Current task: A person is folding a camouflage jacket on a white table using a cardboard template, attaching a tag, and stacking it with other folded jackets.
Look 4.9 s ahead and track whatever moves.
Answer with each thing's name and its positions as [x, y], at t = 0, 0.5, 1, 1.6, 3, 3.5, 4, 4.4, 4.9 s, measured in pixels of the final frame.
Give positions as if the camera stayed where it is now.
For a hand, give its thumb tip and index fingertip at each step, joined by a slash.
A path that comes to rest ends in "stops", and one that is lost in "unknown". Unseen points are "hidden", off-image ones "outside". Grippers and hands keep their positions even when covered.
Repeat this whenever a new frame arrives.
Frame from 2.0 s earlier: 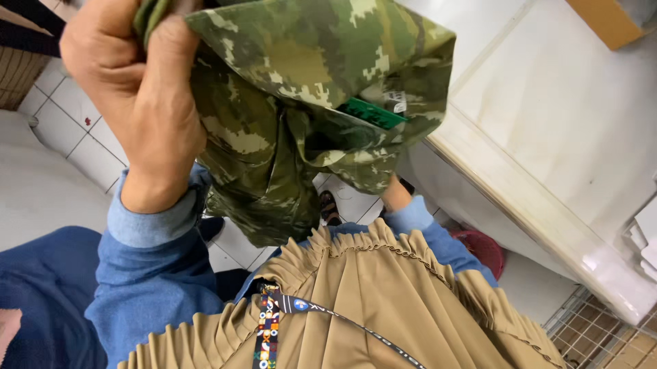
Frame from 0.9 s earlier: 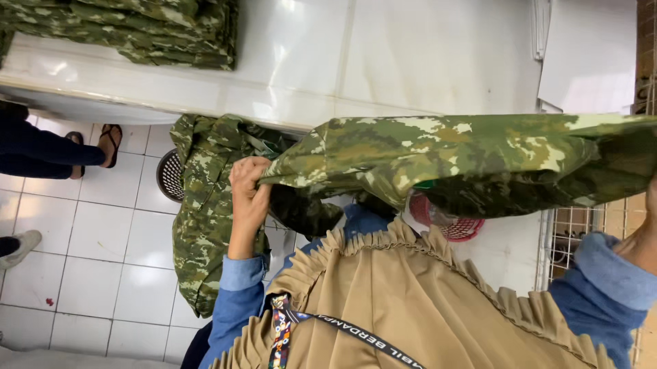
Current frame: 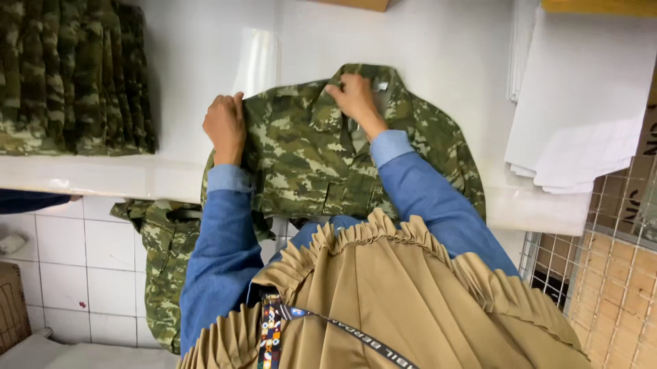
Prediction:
camouflage jacket: [344, 159] [336, 134] [336, 134] [333, 146] [342, 141] [318, 147] [286, 155] [327, 124] [338, 125]
left hand: [241, 92]/[234, 116] [311, 81]/[304, 52] [331, 115]/[323, 86] [335, 118]/[315, 89] [281, 83]/[272, 79] unknown
right hand: [322, 85]/[345, 92] [392, 85]/[412, 64] [347, 151]/[330, 125] [372, 171]/[364, 172] [404, 105]/[417, 95] unknown

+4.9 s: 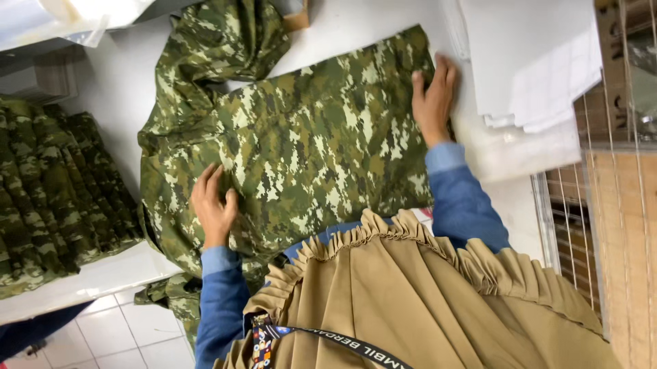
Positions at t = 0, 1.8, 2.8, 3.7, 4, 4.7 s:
camouflage jacket: [303, 149] [301, 145] [301, 145] [278, 129] [271, 136] [303, 143]
left hand: [230, 190]/[221, 168] [299, 137]/[278, 113] [190, 203]/[162, 199] [169, 230]/[172, 246] [166, 234]/[148, 235] [263, 165]/[232, 145]
right hand: [416, 73]/[439, 56] [432, 151]/[455, 129] [377, 104]/[390, 75] [151, 156]/[132, 125] [143, 164]/[123, 141] [398, 110]/[417, 87]

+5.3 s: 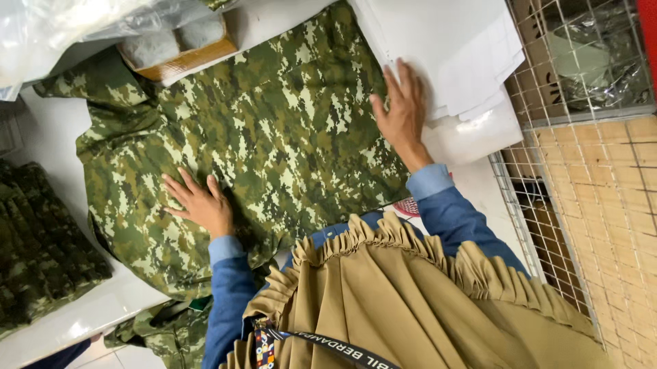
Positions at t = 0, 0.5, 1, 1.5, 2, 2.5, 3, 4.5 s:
camouflage jacket: [257, 149] [257, 149] [257, 149] [257, 149] [264, 119] [263, 121] [275, 120] [275, 120]
white cardboard template: [452, 46] [449, 34] [302, 133] [179, 196] [167, 181] [133, 190] [152, 199] [127, 231]
left hand: [213, 174]/[181, 166] [359, 165]/[348, 144] [265, 202]/[263, 211] [82, 295]/[110, 267] [122, 290]/[120, 283] [101, 280]/[89, 276] [136, 232]/[105, 227] [151, 201]/[123, 187]
right hand: [373, 97]/[390, 65] [422, 70]/[406, 54] [345, 77]/[362, 49] [234, 165]/[232, 154] [192, 160]/[194, 151] [182, 167]/[185, 159] [202, 187]/[216, 172] [153, 138]/[146, 126]

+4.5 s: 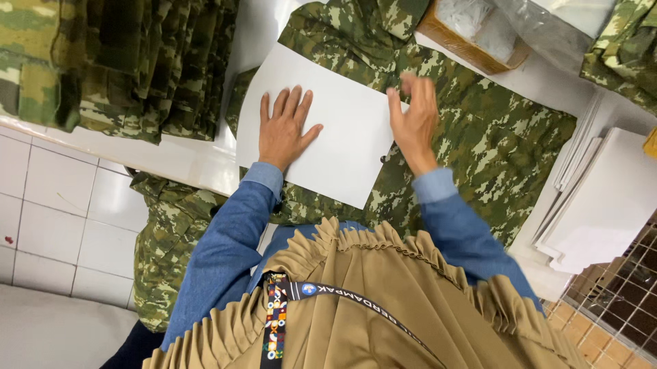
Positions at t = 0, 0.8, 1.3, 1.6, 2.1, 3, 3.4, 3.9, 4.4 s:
camouflage jacket: [436, 138] [413, 155] [404, 156] [401, 168] [401, 168] [401, 168] [404, 178] stops
left hand: [324, 132]/[312, 98] [319, 132]/[308, 104] [301, 119]/[297, 119] [284, 109]/[282, 119] [328, 126]/[336, 97] [380, 147]/[386, 144] [382, 155]/[377, 152] [389, 153]/[373, 151] [381, 160]/[378, 148]
right hand: [393, 98]/[402, 86] [358, 212]/[365, 184] [322, 177]/[321, 175] [301, 115]/[296, 99] [313, 201]/[314, 173] [466, 177]/[461, 182] [559, 174]/[561, 168] [439, 172]/[458, 145] [438, 145]/[468, 122]

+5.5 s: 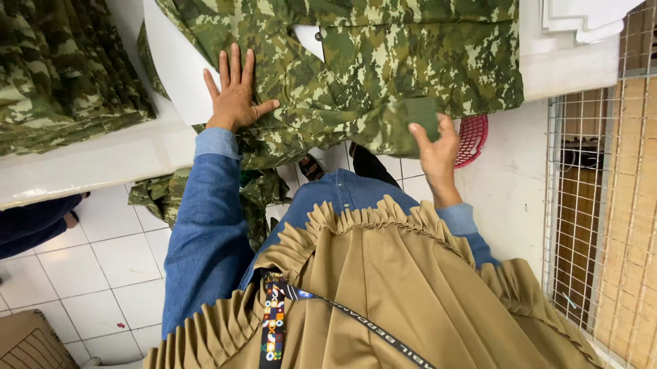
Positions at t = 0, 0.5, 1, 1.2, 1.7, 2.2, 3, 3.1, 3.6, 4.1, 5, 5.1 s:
camouflage jacket: [344, 72] [354, 64] [350, 53] [349, 56] [342, 46] [338, 39] [343, 36] [343, 36] [343, 36] [343, 36] [330, 17] [330, 17]
left hand: [280, 105]/[252, 52] [264, 93]/[262, 76] [243, 65]/[241, 75] [249, 68]/[245, 77] [250, 66]/[245, 71] [265, 75]/[251, 87] [249, 78]/[251, 87] [252, 78]/[254, 87] [254, 84]/[256, 89] [223, 101]/[246, 81] [229, 79]/[223, 74] [228, 79]/[223, 63]
right hand: [413, 130]/[428, 120] [478, 89]/[487, 100] outside/[478, 1] [441, 21]/[460, 20] outside outside outside outside [157, 31]/[143, 6] [317, 179]/[322, 171] [296, 73]/[314, 33] [286, 82]/[304, 33]

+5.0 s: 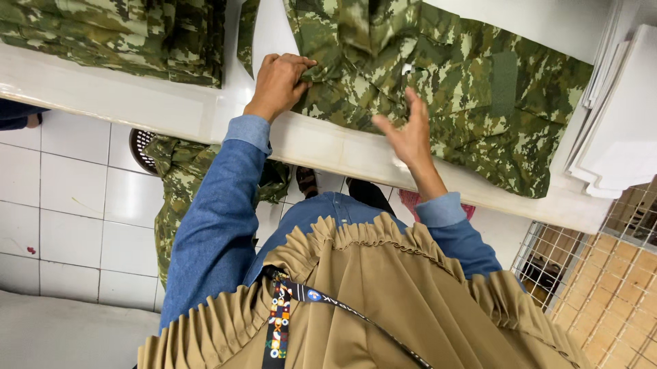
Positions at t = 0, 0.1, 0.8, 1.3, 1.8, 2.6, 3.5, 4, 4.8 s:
camouflage jacket: [421, 77] [420, 76] [442, 80] [428, 78] [425, 93] [423, 81] [423, 81] [410, 82] [403, 61]
left hand: [312, 86]/[309, 79] [312, 86]/[315, 70] [431, 98]/[432, 62] [401, 78]/[399, 72] [379, 81]/[382, 74] [362, 77]/[373, 47] [393, 81]/[385, 50] [382, 91]/[388, 51] [395, 86]/[399, 75]
right hand: [381, 115]/[410, 88] [363, 115]/[398, 81] [409, 93]/[417, 74] [576, 128]/[571, 120] [553, 150]/[552, 146] [479, 142]/[505, 117] [330, 33]/[343, 6] outside [315, 42]/[331, 43]

